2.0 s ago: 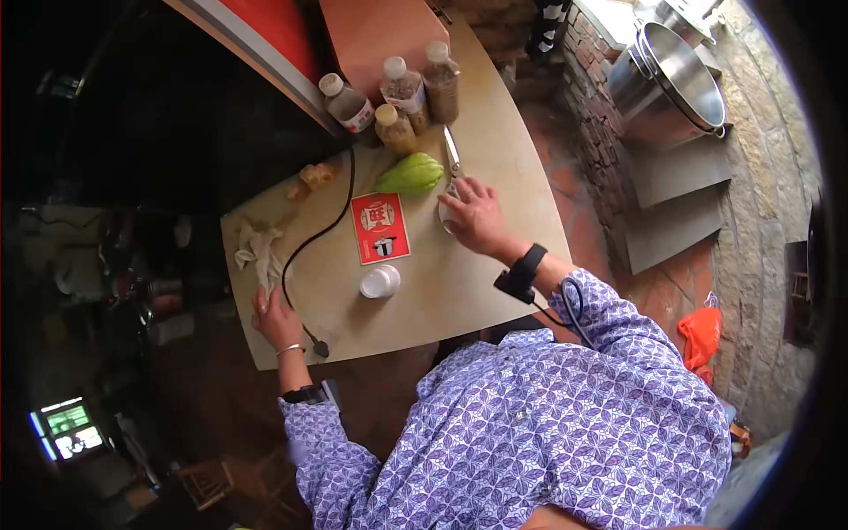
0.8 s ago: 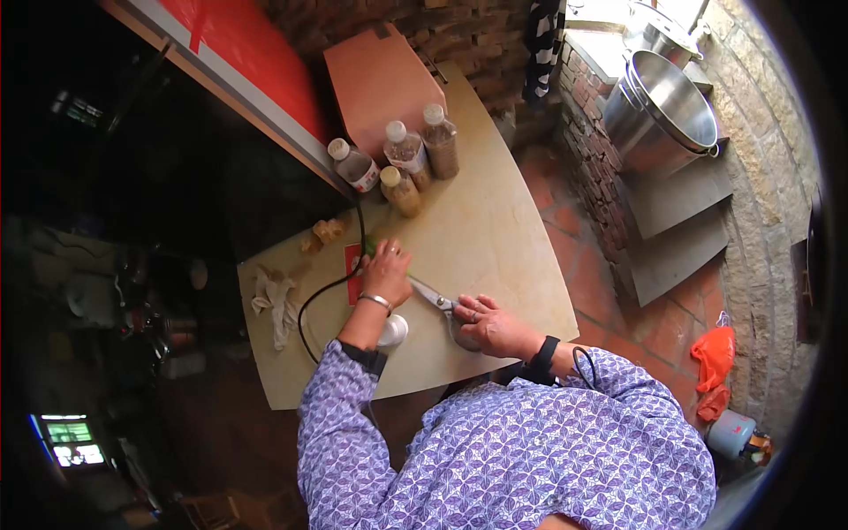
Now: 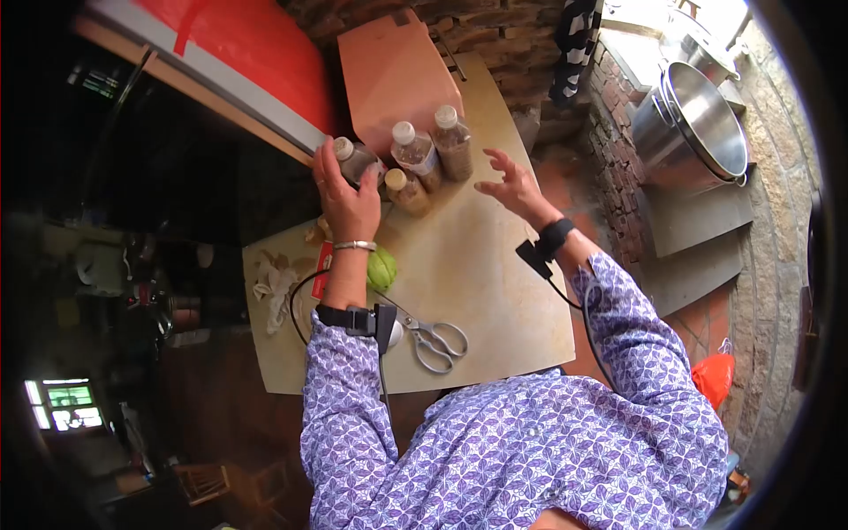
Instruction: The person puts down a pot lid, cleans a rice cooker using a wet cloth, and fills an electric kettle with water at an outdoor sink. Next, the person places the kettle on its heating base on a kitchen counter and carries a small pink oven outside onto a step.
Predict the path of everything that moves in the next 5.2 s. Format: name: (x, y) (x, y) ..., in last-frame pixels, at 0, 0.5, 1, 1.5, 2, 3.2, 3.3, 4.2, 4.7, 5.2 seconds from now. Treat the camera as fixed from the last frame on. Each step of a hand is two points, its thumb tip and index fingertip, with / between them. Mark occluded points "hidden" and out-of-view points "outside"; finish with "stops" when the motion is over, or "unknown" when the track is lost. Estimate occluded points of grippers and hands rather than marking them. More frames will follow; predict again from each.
bunch of plastic bottles: (408, 162) (393, 184) (360, 232) stops
small pink oven: (398, 79) (398, 79) (398, 79) (400, 95) (409, 94) (444, 108) (444, 110) (491, 131) (497, 151) (589, 207)
left hand: (371, 164)/(332, 135) (356, 174)/(338, 159) (327, 223)/(299, 211) (299, 257)/(282, 250) (335, 260)/(327, 250) (465, 208)/(461, 210) (461, 206)/(455, 208) (469, 178)/(427, 177) (455, 183)/(418, 185) (532, 239)/(484, 190)
right hand: (479, 183)/(488, 147) (444, 181)/(443, 143) (416, 223)/(408, 196) (456, 56)/(451, 54) (481, 67)/(468, 63) (518, 71)/(514, 71) (509, 50)/(509, 50) (548, 80)/(535, 73) (570, 111)/(557, 102) (665, 236)/(651, 226)

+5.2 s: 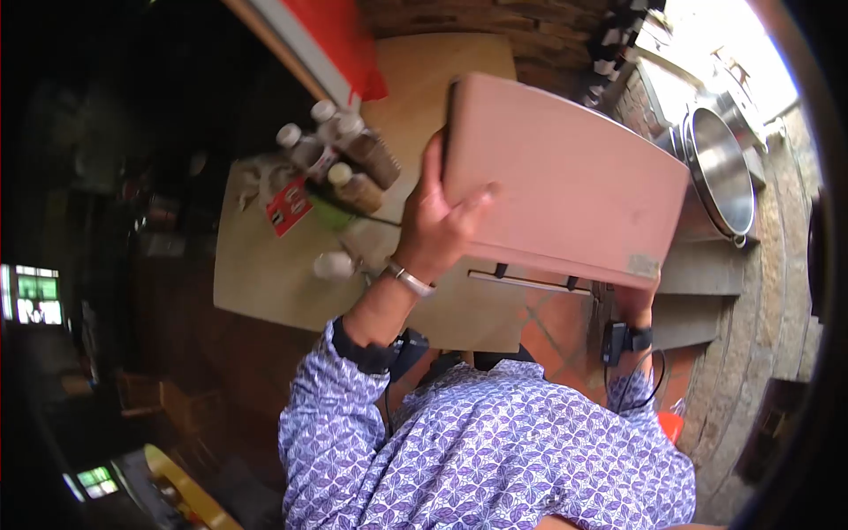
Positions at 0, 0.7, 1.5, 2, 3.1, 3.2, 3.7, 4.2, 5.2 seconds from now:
small pink oven: (563, 185) (612, 322) (651, 346) (648, 362) (686, 313) (684, 310) (667, 297) (701, 336) (764, 242)
left hand: (488, 187)/(451, 129) (556, 340)/(559, 270) (650, 315)/(656, 275) (645, 326)/(648, 297) (672, 285)/(665, 265) (668, 285)/(658, 265) (647, 272)/(634, 257) (692, 306)/(685, 287) (752, 216)/(739, 203)
right hand: (643, 255)/(631, 241) (637, 389)/(633, 372) (644, 416)/(644, 396) (643, 430)/(638, 416) (704, 359)/(695, 350) (706, 351)/(696, 343) (697, 332)/(685, 326) (713, 382)/(705, 374) (784, 280)/(777, 275)

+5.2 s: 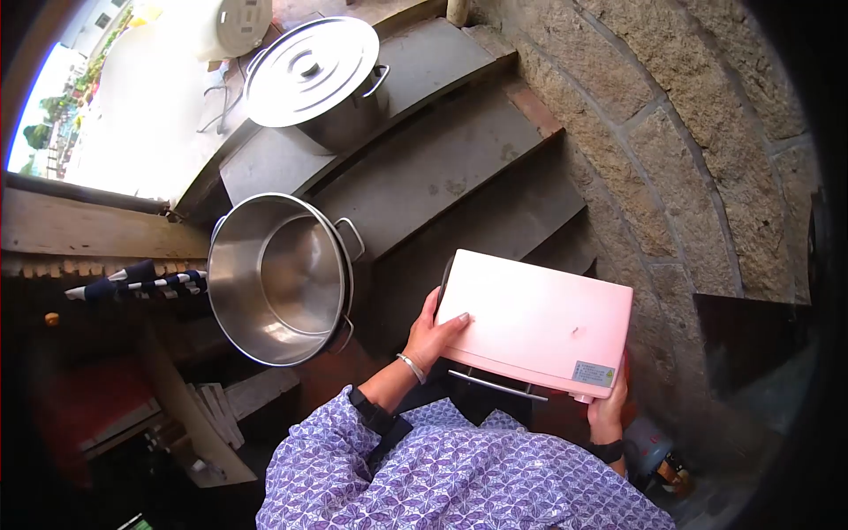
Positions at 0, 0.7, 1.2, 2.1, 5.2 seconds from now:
small pink oven: (534, 326) (591, 120) (405, 19) (290, 42) (289, 48)
left hand: (466, 315)/(446, 286) (527, 104)/(482, 108) (334, 42)/(300, 60) (226, 69)/(212, 83) (469, 346)/(480, 348)
right hand: (626, 355)/(609, 343) (680, 115)/(659, 121) outside outside/(359, 5) unknown

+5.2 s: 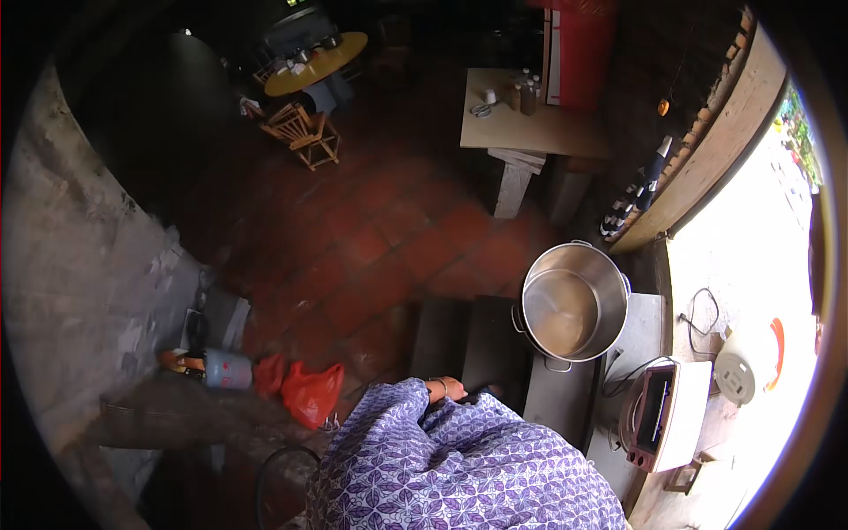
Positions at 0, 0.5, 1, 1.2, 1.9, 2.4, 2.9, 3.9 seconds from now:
left hand: (468, 392)/(458, 392) (460, 399)/(450, 399) (460, 406)/(454, 406) (452, 404)/(452, 403) (527, 425)/(522, 421) (550, 414)/(543, 412) (613, 431)/(606, 427) (731, 426)/(722, 427)

